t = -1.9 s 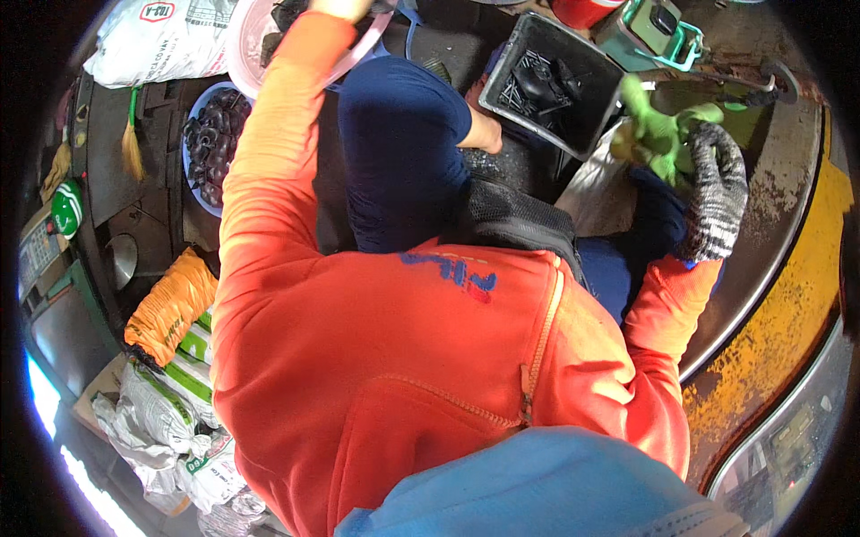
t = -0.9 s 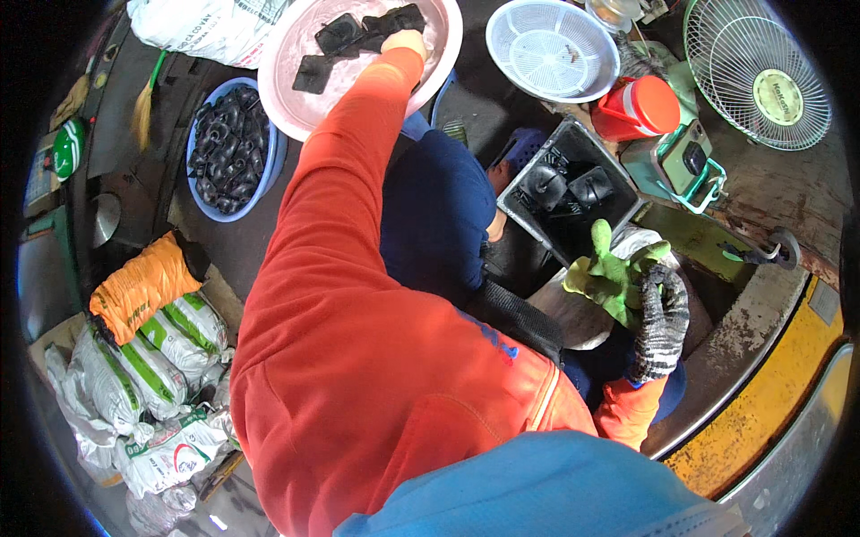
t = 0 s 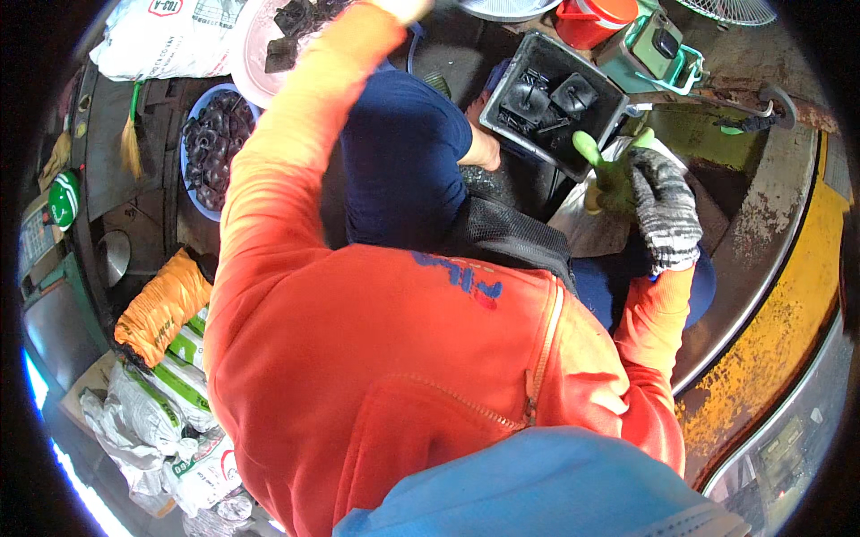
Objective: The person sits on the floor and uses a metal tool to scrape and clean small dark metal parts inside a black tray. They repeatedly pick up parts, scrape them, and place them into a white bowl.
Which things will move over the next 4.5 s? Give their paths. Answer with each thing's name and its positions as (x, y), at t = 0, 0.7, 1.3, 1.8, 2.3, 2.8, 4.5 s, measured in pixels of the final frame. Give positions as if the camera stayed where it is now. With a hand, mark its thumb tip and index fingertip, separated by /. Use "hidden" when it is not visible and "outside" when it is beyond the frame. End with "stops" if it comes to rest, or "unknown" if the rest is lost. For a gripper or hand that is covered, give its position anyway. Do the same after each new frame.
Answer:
black square horn-shaped part: (294, 17) (294, 17) (296, 14) (544, 85) (559, 72) (559, 72) hidden
green work glove: (611, 175) (597, 185) (591, 185) (596, 190) (592, 188) (589, 182) (595, 189)
left hand: outside (340, 45)/(337, 38) (298, 32)/(297, 31) (515, 45)/(513, 32) outside outside (279, 60)/(273, 46)
right hand: (636, 171)/(636, 158) (618, 183)/(617, 167) (616, 181)/(617, 165) (616, 184)/(617, 167) (617, 186)/(615, 171) (614, 177)/(613, 167) (621, 188)/(619, 173)

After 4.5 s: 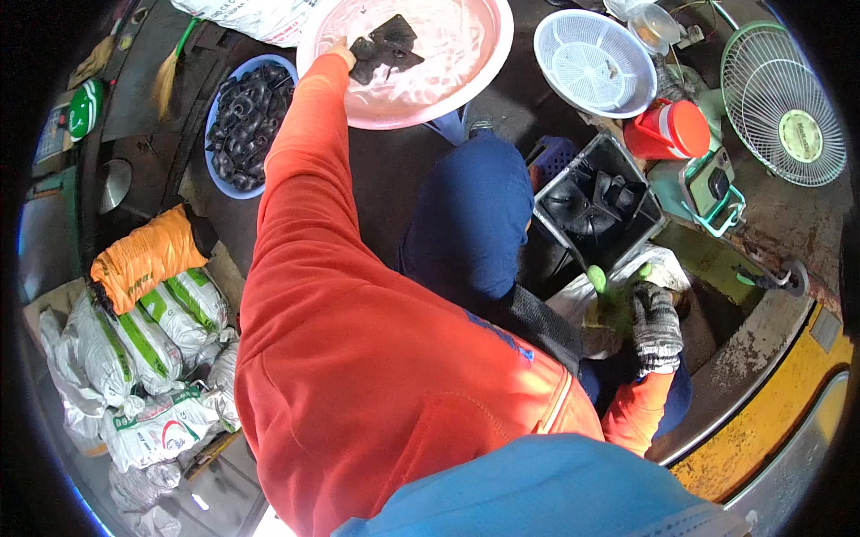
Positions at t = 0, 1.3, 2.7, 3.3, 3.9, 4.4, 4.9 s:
black square horn-shaped part: (360, 59) outside hidden hidden hidden hidden hidden
green work glove: (614, 298) (618, 293) (628, 305) (649, 267) (637, 267) (645, 274) (642, 267)
left hand: (348, 54)/(346, 36) outside (366, 196)/(360, 186) (631, 260)/(644, 267) (644, 259)/(650, 262) (644, 295)/(647, 252) (649, 305)/(672, 292)
right hand: (637, 304)/(638, 289) (641, 294)/(647, 280) (655, 295)/(664, 280) (699, 302)/(710, 284) (632, 293)/(648, 265) (649, 283)/(656, 263) (647, 283)/(653, 262)

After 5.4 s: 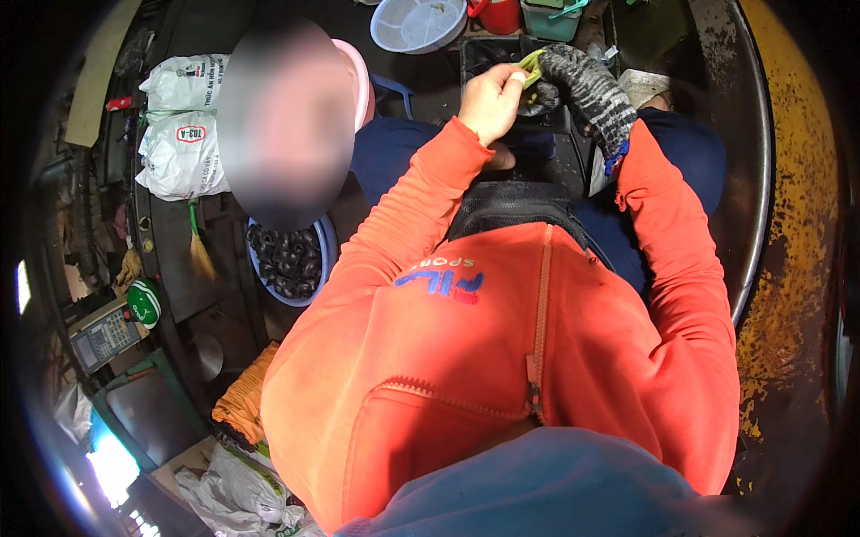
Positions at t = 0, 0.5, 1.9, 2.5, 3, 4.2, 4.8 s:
left hand: (519, 77)/(521, 80) (517, 72)/(523, 60) (536, 81)/(554, 72) (558, 65)/(583, 52) (536, 39)/(558, 23) (484, 8)/outside (539, 67)/(545, 35)
right hand: (543, 65)/(534, 60) (506, 109)/(503, 109) (500, 122)/(497, 112) (498, 127)/(497, 108) (568, 57)/(577, 43) (505, 127)/(503, 111) (527, 87)/(527, 60)

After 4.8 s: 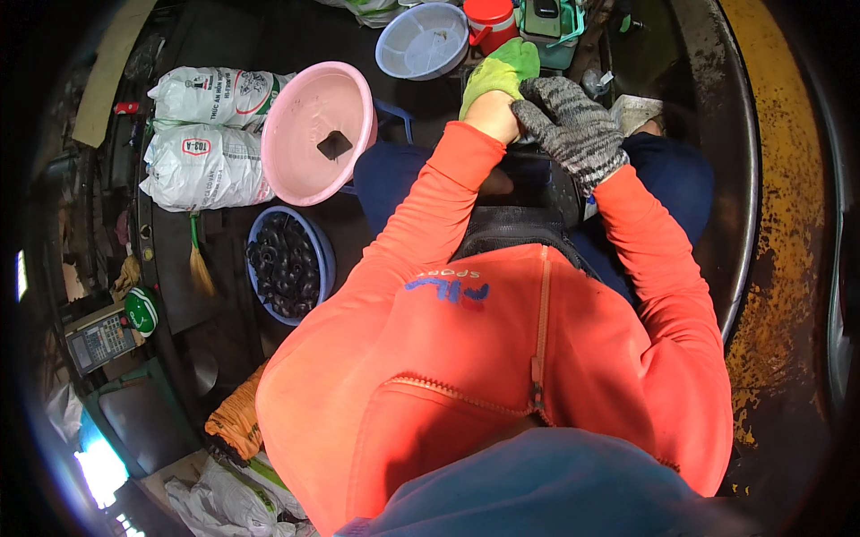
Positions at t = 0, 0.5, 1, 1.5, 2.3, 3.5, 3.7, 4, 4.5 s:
left hand: (536, 97)/(542, 65) (519, 45)/(550, 49) (501, 29)/outside (491, 24)/outside (343, 8)/outside (508, 70)/(500, 58) (441, 55)/(468, 51) (495, 102)/(472, 59) (439, 110)/(450, 98)
right hand: (524, 117)/(524, 91) (510, 122)/(515, 99) (504, 131)/(511, 102) (510, 129)/(498, 105) (503, 147)/(500, 111) (470, 172)/(480, 161) (474, 196)/(473, 181) (516, 106)/(512, 85) (611, 48)/(605, 51)

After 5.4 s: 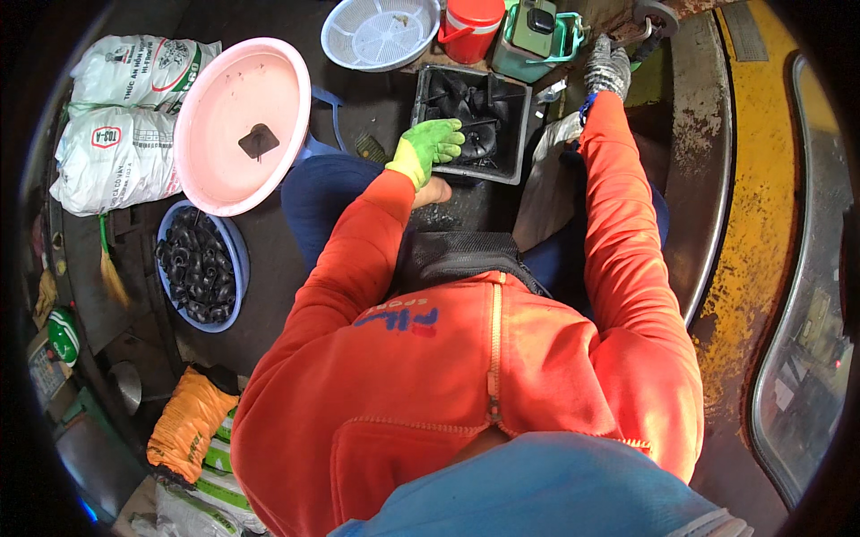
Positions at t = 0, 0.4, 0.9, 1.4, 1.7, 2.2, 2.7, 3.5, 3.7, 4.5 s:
bent metal rod tool: hidden (614, 53) (495, 97) (464, 125) (448, 160) (461, 138) (447, 133) (453, 137) (449, 153) (443, 167)
black square horn-shaped part with round neck: hidden hidden (460, 140) (429, 142) stops
left hand: (445, 124)/(454, 125) (455, 169)/(443, 145) (443, 168)/(446, 152) (442, 154)/(424, 126) (442, 154)/(427, 131) stops
right hand: (603, 36)/(612, 46) (574, 78)/(575, 83) (495, 131)/(480, 133) (474, 156)/(478, 148) (465, 172)/(469, 171) (462, 176)/(465, 170) (455, 173)/(460, 168) (463, 183)/(465, 172) (466, 185)/(467, 173) (459, 175)/(462, 198)

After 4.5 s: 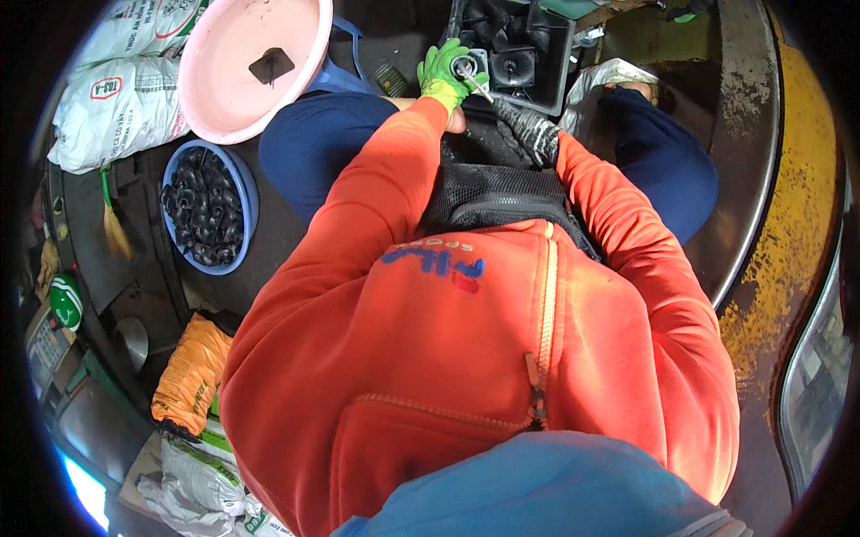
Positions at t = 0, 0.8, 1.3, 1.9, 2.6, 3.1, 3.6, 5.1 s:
bent metal rod tool: (480, 89) (492, 74) (520, 50) (634, 115) (625, 108) (553, 73) hidden (534, 59)
left hand: (482, 81)/(466, 53) (483, 80)/(461, 47) (479, 86)/(463, 56) (490, 75)/(461, 44) (359, 218)/(358, 211) (367, 224)/(368, 218) (380, 94)/(383, 84) (480, 75)/(467, 56)
right hand: (496, 98)/(499, 122) (516, 99)/(518, 90) (524, 85)/(524, 85) (620, 160)/(625, 150) (622, 139)/(614, 146) (561, 92)/(561, 99) (561, 95)/(564, 102) (540, 95)/(526, 105)

